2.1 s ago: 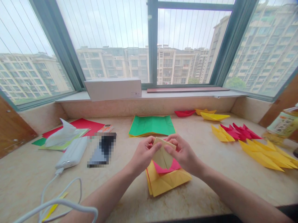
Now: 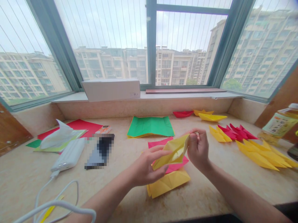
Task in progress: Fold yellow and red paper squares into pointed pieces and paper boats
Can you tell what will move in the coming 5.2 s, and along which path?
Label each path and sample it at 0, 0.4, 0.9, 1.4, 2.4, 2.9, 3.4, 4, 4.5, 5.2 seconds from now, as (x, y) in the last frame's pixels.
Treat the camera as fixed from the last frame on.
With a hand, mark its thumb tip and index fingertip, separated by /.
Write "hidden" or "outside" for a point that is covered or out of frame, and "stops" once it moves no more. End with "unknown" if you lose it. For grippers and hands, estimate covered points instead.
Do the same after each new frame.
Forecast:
pale yellow paper boat: (172, 152) (172, 158) (168, 145) (170, 143) (166, 143) (167, 150) (169, 156) (166, 153) (164, 152) (160, 154)
left hand: (168, 167)/(176, 155) (176, 176)/(176, 167) (166, 151)/(164, 141) (167, 156)/(168, 156) (165, 152)/(166, 151) (166, 153)/(165, 157) (167, 156)/(163, 164) (164, 151)/(163, 160) (161, 146)/(167, 151) (157, 151)/(160, 149)
right hand: (192, 135)/(189, 135) (185, 141)/(184, 140) (171, 138)/(169, 141) (175, 140)/(171, 143) (169, 143)/(164, 147) (171, 139)/(172, 152) (178, 134)/(172, 152) (173, 140)/(176, 159) (175, 137)/(175, 155) (168, 152)/(165, 147)

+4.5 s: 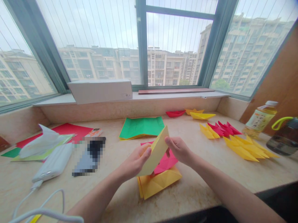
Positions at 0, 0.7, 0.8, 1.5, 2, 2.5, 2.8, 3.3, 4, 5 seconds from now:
pale yellow paper boat: (155, 152) (151, 155) (150, 155) (152, 147) (173, 121) (176, 119) (176, 119) (174, 118) (178, 118) (178, 118)
red paper square: (163, 162) (163, 162) (163, 162) (163, 162) (163, 162) (163, 162) (163, 162) (163, 162) (159, 154) (155, 146)
left hand: (152, 147)/(159, 152) (150, 152)/(153, 150) (149, 151)/(153, 153) (151, 146)/(153, 150) (143, 142)/(143, 148) (143, 145)/(140, 155) (144, 146)/(140, 155) (144, 146)/(143, 154) (143, 149)/(144, 146) (143, 140)/(145, 138)
right hand: (166, 137)/(167, 155) (160, 152)/(157, 147) (158, 156)/(155, 150) (160, 147)/(158, 148) (179, 121)/(178, 123) (178, 117)/(178, 115) (178, 118)/(179, 116) (176, 116)/(176, 115) (165, 143)/(162, 134) (164, 139)/(162, 140)

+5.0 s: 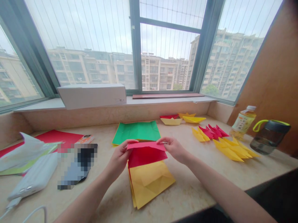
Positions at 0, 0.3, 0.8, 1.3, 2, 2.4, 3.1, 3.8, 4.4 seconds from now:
red paper square: (147, 153) (151, 150) (154, 152) (147, 152) (153, 151) (151, 151) (152, 161) (147, 156) (149, 158)
left hand: (137, 146)/(139, 143) (135, 153)/(143, 152) (141, 154)/(147, 146) (142, 147)/(145, 149) (136, 148)/(138, 148) (142, 149)/(139, 144) (147, 156)/(146, 162) (146, 149)/(146, 143) (148, 157)/(148, 143)
right hand: (158, 144)/(156, 145) (164, 139)/(160, 139) (160, 140)/(158, 136) (159, 143)/(155, 142) (164, 140)/(162, 140) (161, 142)/(161, 138) (159, 148)/(159, 150) (157, 146)/(154, 138) (158, 147)/(155, 143)

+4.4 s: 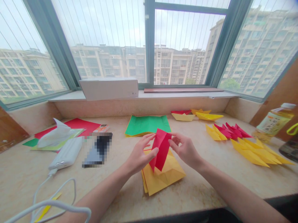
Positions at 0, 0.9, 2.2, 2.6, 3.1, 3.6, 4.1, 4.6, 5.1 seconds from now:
red paper square: (160, 149) (161, 147) (167, 155) (159, 139) (159, 139) (162, 136) (164, 140) stops
left hand: (159, 149)/(159, 136) (154, 139)/(157, 137) (160, 148)/(158, 144) (149, 136)/(143, 134) (149, 138)/(153, 135) (155, 142)/(155, 136) (155, 143)/(153, 133) (154, 140)/(154, 139) (150, 141)/(154, 140)
right hand: (169, 140)/(166, 136) (173, 137)/(169, 133) (173, 136)/(171, 134) (176, 140)/(166, 139) (171, 145)/(167, 145) (173, 137)/(177, 131) (172, 136)/(171, 134) (172, 137)/(171, 135) (176, 138)/(174, 137)

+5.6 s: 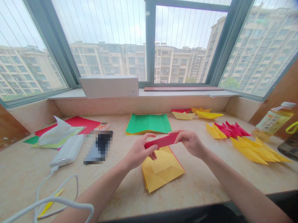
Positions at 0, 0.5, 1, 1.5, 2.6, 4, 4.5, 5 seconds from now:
red paper square: (162, 141) (167, 140) (163, 144) (164, 145) (161, 157) (159, 145) (163, 148) (158, 144)
left hand: (160, 145)/(158, 142) (165, 147)/(164, 147) (166, 151)/(164, 158) (166, 155)/(164, 139) (164, 147)/(166, 142) (158, 140)/(152, 136) (166, 152)/(165, 151) (164, 146)/(164, 142)
right hand: (177, 138)/(174, 143) (166, 143)/(160, 143) (173, 134)/(167, 144) (172, 132)/(166, 142) (165, 143)/(164, 140) (161, 153)/(161, 131) (167, 140)/(168, 136) (164, 149)/(157, 147)

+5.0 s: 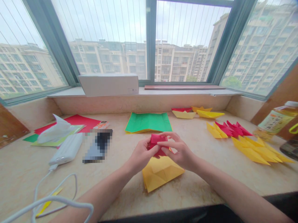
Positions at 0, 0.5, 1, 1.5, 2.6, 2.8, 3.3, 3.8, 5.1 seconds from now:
red paper square: (157, 144) (160, 143) (164, 144) (160, 145) (163, 153) (162, 151) (157, 146) (162, 146) (161, 154)
left hand: (164, 146)/(164, 141) (160, 140)/(164, 138) (165, 145)/(166, 140) (157, 140)/(163, 141) (166, 150)/(170, 167) (166, 151)/(168, 155) (164, 148)/(161, 146) (161, 141)/(165, 143) (165, 152)/(167, 147)
right hand: (164, 149)/(156, 146) (167, 145)/(165, 137) (167, 143)/(165, 135) (170, 145)/(164, 148) (168, 147)/(170, 161) (166, 143)/(169, 156) (163, 150)/(160, 143) (166, 144)/(160, 137) (168, 139)/(162, 141)

